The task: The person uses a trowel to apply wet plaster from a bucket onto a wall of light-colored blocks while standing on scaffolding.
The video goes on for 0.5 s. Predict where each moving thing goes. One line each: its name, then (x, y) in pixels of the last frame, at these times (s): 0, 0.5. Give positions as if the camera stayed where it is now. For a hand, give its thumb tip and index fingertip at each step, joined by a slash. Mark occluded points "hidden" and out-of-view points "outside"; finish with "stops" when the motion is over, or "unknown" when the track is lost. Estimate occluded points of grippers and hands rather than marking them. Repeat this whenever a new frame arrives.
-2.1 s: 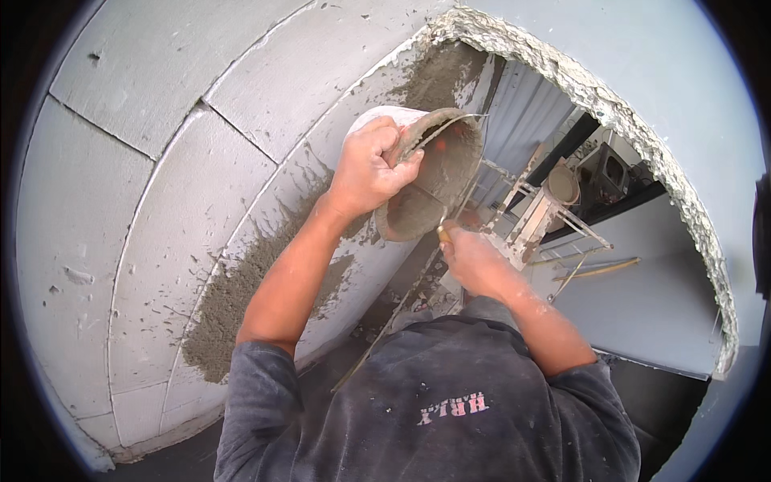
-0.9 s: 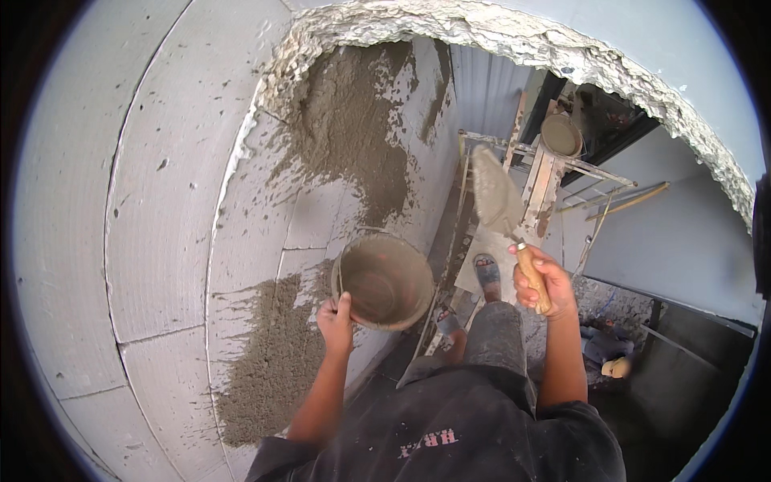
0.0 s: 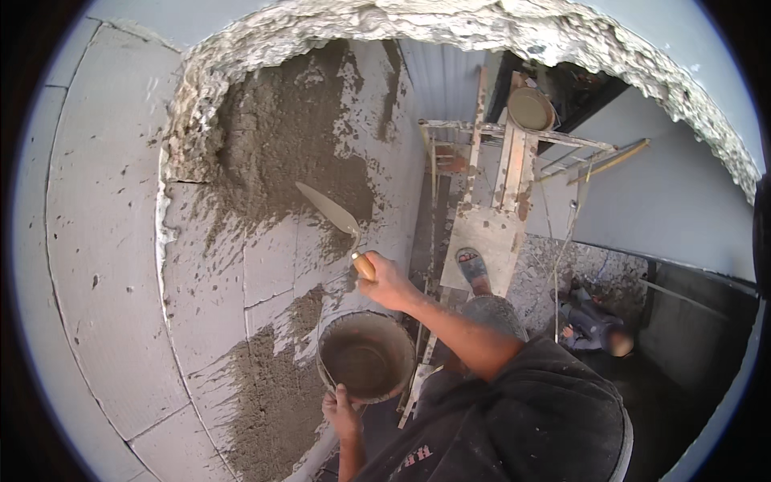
wooden-handled trowel: (345, 229) (488, 243)
white plaster bucket: (365, 357) (439, 297)
left hand: (339, 388)/(346, 397) (413, 305)/(398, 309)
right hand: (358, 280)/(360, 255) (483, 286)/(491, 266)

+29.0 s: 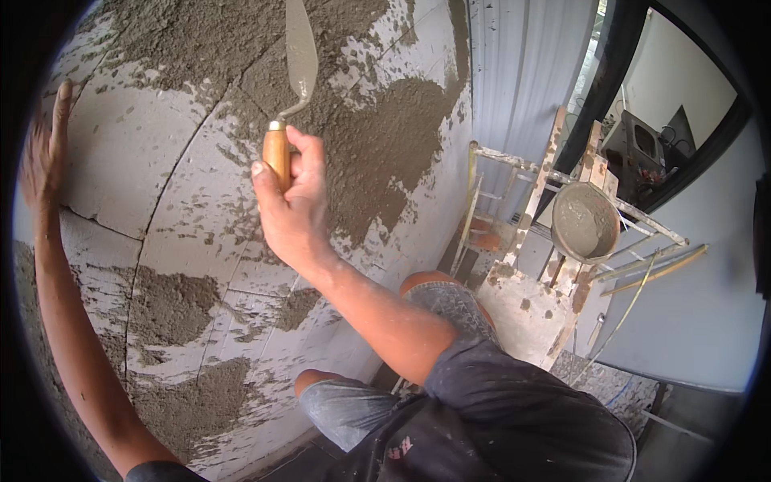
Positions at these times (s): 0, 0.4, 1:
wooden-handled trowel: (293, 96) (588, 227) (601, 253)
right hand: (272, 174)/(293, 141) (573, 268)/(583, 252) (593, 286)/(601, 278)

